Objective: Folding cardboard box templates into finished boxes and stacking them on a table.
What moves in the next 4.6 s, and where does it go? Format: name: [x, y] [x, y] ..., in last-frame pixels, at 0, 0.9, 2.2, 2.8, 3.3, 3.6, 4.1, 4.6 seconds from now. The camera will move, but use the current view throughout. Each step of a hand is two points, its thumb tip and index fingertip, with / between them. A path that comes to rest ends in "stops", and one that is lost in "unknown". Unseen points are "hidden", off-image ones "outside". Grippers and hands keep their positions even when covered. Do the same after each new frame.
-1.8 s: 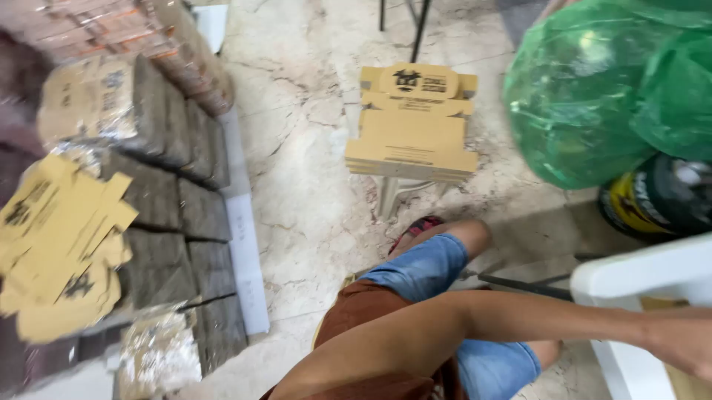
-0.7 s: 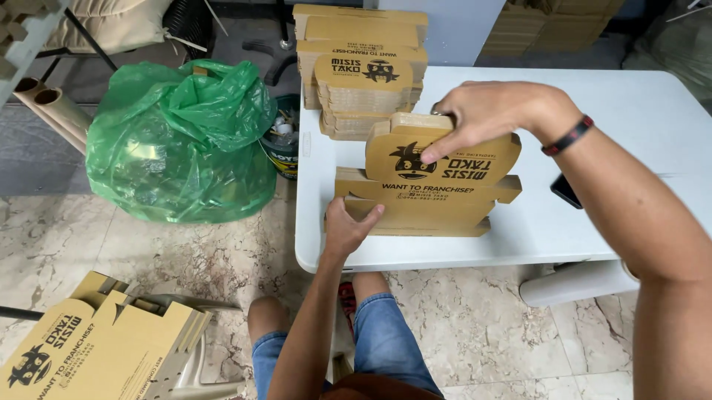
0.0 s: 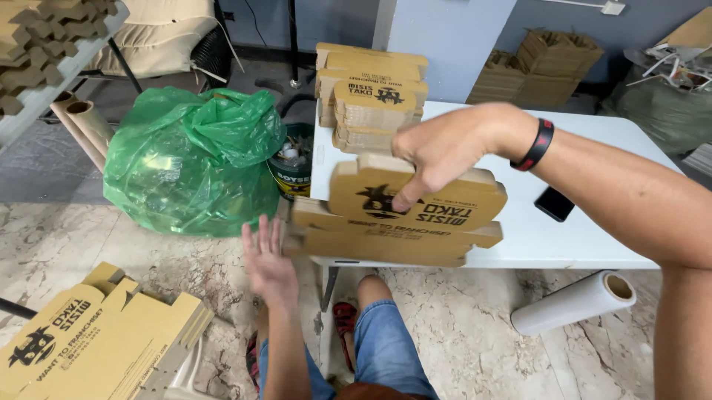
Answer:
bundle of flat printed cardboard box templates: [398, 216] [273, 385] [286, 396] outside outside [282, 399] stops
left hand: [247, 269]/[260, 226] outside/[219, 396] outside [240, 340]/[251, 379] [234, 346]/[255, 363] [232, 356]/[255, 368] [243, 371]/[270, 350] [248, 393]/[262, 393]
right hand: [405, 197]/[424, 190] [322, 333]/[324, 320] [280, 348]/[324, 327] [270, 380]/[318, 339] [268, 351]/[315, 337] [267, 355]/[313, 340] [270, 360]/[314, 342] [269, 365]/[315, 348]

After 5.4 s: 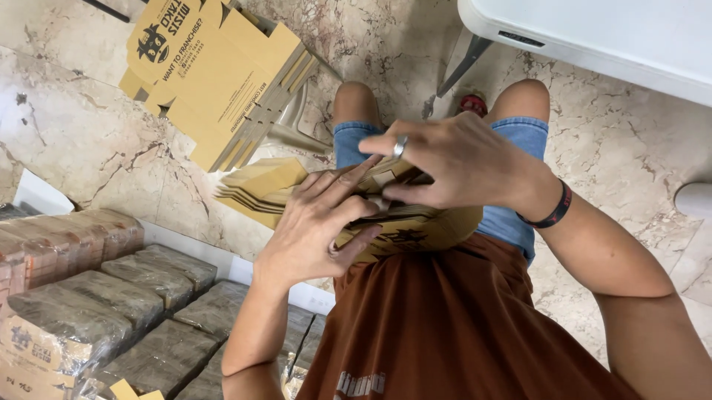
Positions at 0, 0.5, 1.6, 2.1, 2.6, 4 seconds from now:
bundle of flat printed cardboard box templates: [373, 216] [366, 228] [378, 215] [378, 208] [389, 152] [443, 122]
left hand: [378, 226]/[370, 216] [372, 245]/[382, 232] [335, 222]/[390, 214] [371, 200]/[409, 187] [397, 127]/[398, 90] [430, 209]/[416, 193]
right hand: [384, 184]/[378, 142] [377, 180]/[391, 167] [421, 155]/[429, 147] [454, 132]/[462, 131] [446, 84]/[451, 81] outside

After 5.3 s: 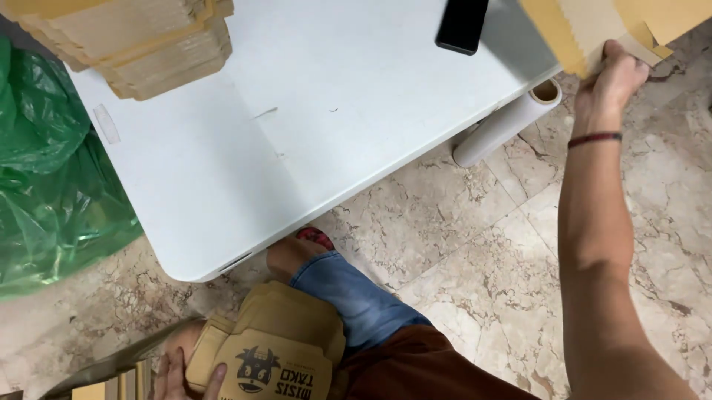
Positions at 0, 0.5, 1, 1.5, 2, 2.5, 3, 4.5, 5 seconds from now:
bundle of flat printed cardboard box templates: [267, 358] [256, 353] [255, 367] outside outside outside outside outside outside
unprinted cardboard sheet with serrated pale strip: [606, 22] [566, 43] [577, 7] [432, 137] [182, 364] [169, 396] [154, 395] hidden hidden
left hand: [221, 365]/[175, 347] [228, 304]/[218, 287] [227, 359]/[200, 335] [237, 339]/[210, 325] [254, 379]/[157, 383] outside outside unknown
right hand: [598, 49]/[622, 54] [576, 46]/[586, 59] [558, 49]/[562, 57] unknown

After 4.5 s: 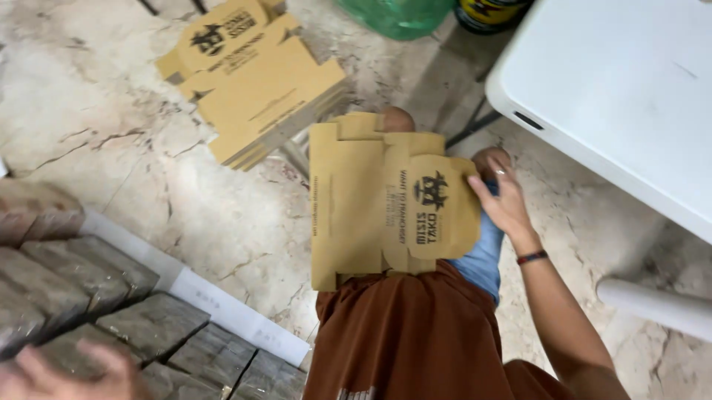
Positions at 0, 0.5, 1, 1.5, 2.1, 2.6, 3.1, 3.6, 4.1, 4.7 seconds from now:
bundle of flat printed cardboard box templates: [387, 206] [385, 206] [403, 196] outside outside outside outside outside outside [474, 135]
right hand: [471, 174]/[487, 153] [473, 157]/[459, 173] [462, 193]/[459, 183] outside outside outside unknown

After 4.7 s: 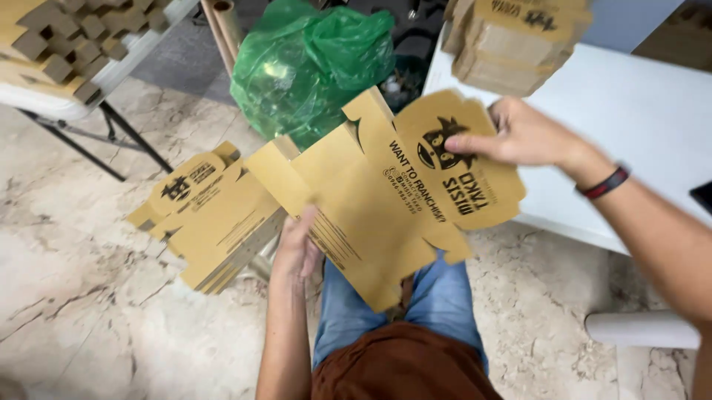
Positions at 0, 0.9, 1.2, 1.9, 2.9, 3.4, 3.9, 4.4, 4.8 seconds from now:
bundle of flat printed cardboard box templates: [389, 194] [342, 283] [346, 291] [348, 280] [362, 292] [368, 301] [365, 311] [367, 304] [365, 301]
left hand: [307, 212]/[321, 194] [296, 266]/[292, 243] [297, 274]/[297, 268] [324, 222]/[323, 255] [284, 244]/[290, 279] [259, 263]/[267, 299] stops
right hand: [447, 149]/[490, 158] [364, 208]/[372, 226] [347, 221]/[363, 224] [338, 248]/[346, 219] [392, 222]/[382, 211] [413, 292]/[418, 287] [409, 299]/[400, 300] [409, 263]/[386, 252] [410, 296]/[391, 275]

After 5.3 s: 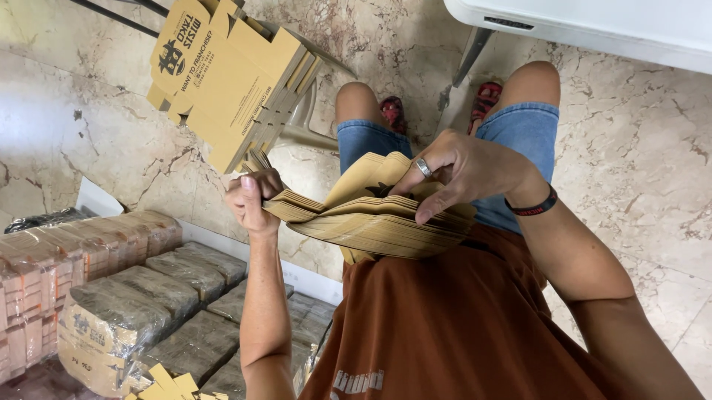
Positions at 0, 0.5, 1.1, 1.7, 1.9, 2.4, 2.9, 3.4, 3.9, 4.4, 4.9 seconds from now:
bundle of flat printed cardboard box templates: [367, 217] [369, 196] [354, 194] [350, 201] [343, 203] [340, 210] stops
left hand: [245, 179]/[270, 210] [253, 148]/[278, 184] [237, 172]/[266, 200] [237, 176]/[267, 203] [244, 169]/[271, 200] [250, 167]/[277, 198] [247, 170]/[272, 202] [250, 167]/[275, 200] [250, 167]/[263, 203] [248, 173]/[260, 206] [247, 172]/[259, 205]
right hand: [417, 220]/[394, 194] [400, 182]/[377, 170] [381, 179]/[362, 162] [375, 180]/[351, 149] [367, 163]/[338, 152] [386, 227]/[355, 163] [388, 217]/[355, 163] [393, 200]/[364, 156] [384, 216]/[346, 166] [384, 213]/[348, 168] [381, 195]/[346, 162]

